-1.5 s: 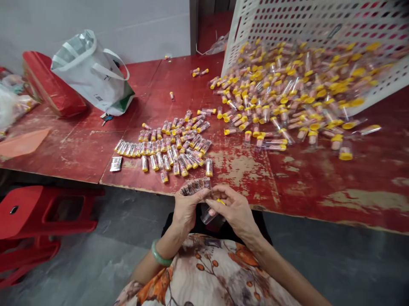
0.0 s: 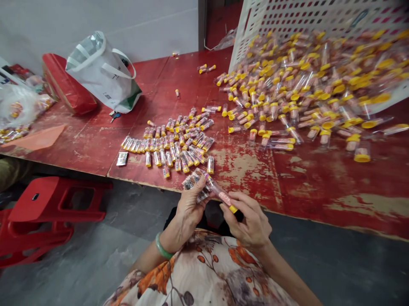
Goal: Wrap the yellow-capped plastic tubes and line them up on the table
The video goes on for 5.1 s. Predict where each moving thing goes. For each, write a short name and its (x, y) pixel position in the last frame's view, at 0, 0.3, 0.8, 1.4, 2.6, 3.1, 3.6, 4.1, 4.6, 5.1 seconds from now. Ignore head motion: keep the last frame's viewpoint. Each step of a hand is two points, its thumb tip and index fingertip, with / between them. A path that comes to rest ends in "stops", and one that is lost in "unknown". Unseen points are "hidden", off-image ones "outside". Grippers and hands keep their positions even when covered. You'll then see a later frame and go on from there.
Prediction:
stack of printed wrappers: (194, 181) (191, 181) (195, 183) (198, 187) (148, 173) (155, 179) (185, 181) (185, 183) (188, 185) (188, 185)
yellow-capped plastic tube: (223, 196) (219, 194) (213, 190) (212, 186) hidden (153, 167) stops
yellow-capped plastic tube: (253, 135) (253, 135) (253, 135) (253, 135) (252, 134) (229, 170) (207, 200) (222, 196) (229, 202) (228, 212)
left hand: (206, 178)/(204, 178) (202, 176)/(201, 177) (210, 182)/(206, 180) (215, 190)/(209, 186) (155, 168)/(151, 174) (162, 177)/(162, 175) (198, 184)/(195, 183) (196, 182)/(194, 182) (199, 185)/(195, 183) (199, 184)/(194, 182)
right hand: (225, 207)/(231, 200) (220, 204)/(225, 198) (213, 202)/(218, 192) (222, 199)/(218, 197) (251, 135)/(257, 136) (236, 164)/(230, 160) (200, 191)/(201, 194) (233, 195)/(228, 188) (236, 203)/(237, 197) (232, 216)/(235, 208)

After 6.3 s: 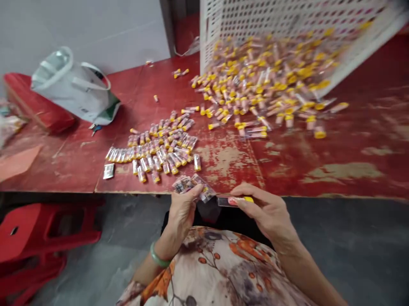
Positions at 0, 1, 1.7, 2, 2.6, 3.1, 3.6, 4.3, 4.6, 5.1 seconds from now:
stack of printed wrappers: (189, 184) (187, 188) (183, 186) (184, 187) (183, 188) (181, 188) (181, 186) (187, 187) stops
yellow-capped plastic tube: (235, 201) (209, 205) (220, 204) (217, 205) (207, 200) (211, 200) (210, 196) (213, 211) (212, 215) (209, 209)
left hand: (202, 183)/(194, 179) (203, 192)/(195, 187) (190, 183)/(188, 182) (192, 182)/(189, 181) (192, 183)/(191, 182) (189, 182)/(188, 181) (190, 180)/(186, 182) (203, 189)/(196, 188) (197, 187)/(192, 186) (199, 189)/(195, 186)
right hand: (233, 199)/(232, 195) (209, 196)/(209, 200) (217, 208)/(218, 198) (216, 208)/(216, 200) (208, 207)/(208, 202) (212, 201)/(213, 196) (209, 200)/(213, 194) (207, 196)/(206, 196) (207, 199)/(207, 196) (204, 196)/(208, 201)

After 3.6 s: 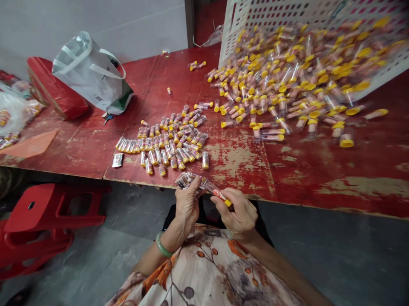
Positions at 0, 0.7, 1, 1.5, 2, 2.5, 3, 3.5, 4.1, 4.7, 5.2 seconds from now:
stack of printed wrappers: (189, 181) (196, 183) (192, 185) (195, 185) (194, 183) (197, 184) (195, 183) (199, 185) (200, 187) (195, 186) (180, 188)
yellow-capped plastic tube: (219, 195) (219, 211) (218, 213) (215, 207) (233, 203) (231, 200) (223, 200) (214, 188) (214, 186) (211, 185) (197, 185)
left hand: (199, 176)/(195, 178) (212, 187)/(205, 185) (205, 184)/(200, 183) (208, 187)/(203, 183) (204, 185)/(198, 183) (208, 186)/(203, 185) (209, 186)/(204, 185) (212, 191)/(208, 186) (218, 194)/(213, 187) (212, 192)/(209, 186) (195, 190)/(195, 190)
right hand: (216, 198)/(222, 193) (215, 194)/(214, 194) (215, 198)/(214, 194) (213, 194)/(215, 200) (233, 205)/(235, 201) (230, 202)/(232, 198) (218, 204)/(225, 199) (220, 204)/(223, 197) (222, 200)/(220, 197) (216, 198)/(214, 196) (200, 196)/(197, 191)

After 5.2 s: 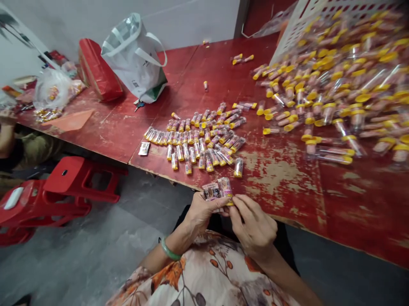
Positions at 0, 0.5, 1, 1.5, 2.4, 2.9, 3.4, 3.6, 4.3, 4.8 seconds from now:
stack of printed wrappers: (212, 191) (187, 183) (147, 157) (216, 177) (239, 184) (245, 181) (243, 181) (241, 180) (237, 185) (236, 185)
yellow-capped plastic tube: (226, 191) (198, 180) (165, 153) stops
yellow-capped plastic tube: (335, 158) (335, 158) (318, 167) (300, 178) (324, 223) (312, 193) (289, 252) (290, 233) (285, 220) (283, 219)
left hand: (231, 198)/(228, 198) (203, 187)/(199, 186) (156, 153)/(157, 160) (230, 179)/(226, 178) (256, 191)/(245, 183) (263, 186)/(252, 177) (261, 187)/(253, 181) (259, 187)/(250, 180) (253, 187)/(243, 179) (254, 183)/(249, 181)
right hand: (233, 206)/(234, 200) (206, 197)/(201, 191) (321, 151)/(319, 151) (306, 179)/(308, 175) (324, 198)/(326, 194) (316, 184)/(309, 184) (288, 262)/(268, 241) (295, 220)/(290, 222) (291, 208)/(284, 209) (284, 224)/(290, 219)

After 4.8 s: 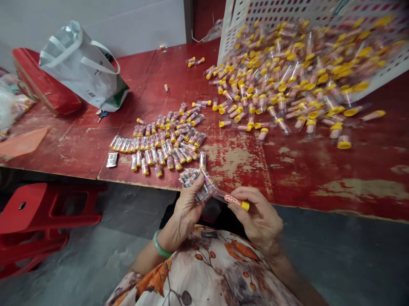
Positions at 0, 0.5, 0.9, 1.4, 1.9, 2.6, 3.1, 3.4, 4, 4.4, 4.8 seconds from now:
stack of printed wrappers: (194, 180) (193, 181) (194, 179) (198, 184) (197, 184) (199, 186) (202, 191) (198, 192) (120, 170) (111, 183) (164, 181)
yellow-capped plastic tube: (232, 201) (221, 197) (212, 186) (215, 184) (213, 186) (214, 188) (218, 195) (214, 198) (157, 176) (128, 164) (128, 164)
yellow-capped plastic tube: (243, 128) (243, 128) (243, 128) (243, 128) (243, 128) (243, 128) (243, 128) (243, 128) (242, 128) (245, 131) (196, 178)
left hand: (206, 175)/(205, 174) (205, 179)/(201, 176) (209, 184)/(204, 180) (215, 190)/(209, 183) (214, 192)/(208, 186) (216, 195)/(213, 190) (218, 200)/(215, 190) (214, 201)/(211, 191) (130, 166)/(129, 170) (112, 175)/(118, 176) (175, 181)/(176, 181)
right hand: (233, 204)/(235, 199) (217, 203)/(226, 197) (221, 203)/(221, 195) (220, 200)/(219, 198) (221, 201)/(220, 197) (226, 205)/(225, 186) (223, 206)/(218, 180) (217, 205)/(210, 183) (242, 138)/(239, 132) (237, 134)/(245, 134) (201, 181)/(198, 175)

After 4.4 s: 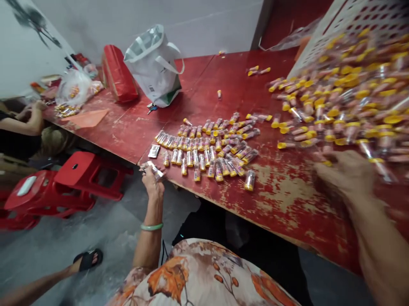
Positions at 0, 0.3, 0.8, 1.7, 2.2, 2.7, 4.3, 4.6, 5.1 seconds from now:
stack of printed wrappers: (152, 170) (211, 187) (231, 190) (220, 189) (235, 190) (242, 187) (205, 160) (187, 153) (237, 184)
yellow-capped plastic tube: (325, 159) (257, 196) (257, 200) (275, 237) (287, 227) (287, 216) hidden hidden hidden
yellow-capped plastic tube: (350, 172) (350, 172) (350, 172) (350, 172) (350, 172) (350, 172) (350, 172) (363, 175) (267, 225)
left hand: (155, 163)/(159, 166) (226, 191)/(222, 191) (249, 198)/(242, 193) (241, 192)/(232, 182) (254, 192)/(246, 184) (269, 200)/(256, 190) (221, 166)/(215, 166) (198, 149)/(197, 153) (255, 194)/(245, 187)
right hand: (309, 160)/(323, 163) (261, 203)/(254, 195) (247, 203)/(255, 198) (267, 240)/(275, 229) (275, 232)/(286, 222) (263, 222)/(282, 215) (369, 168)/(374, 176) (345, 163)/(356, 173) (264, 208)/(258, 198)

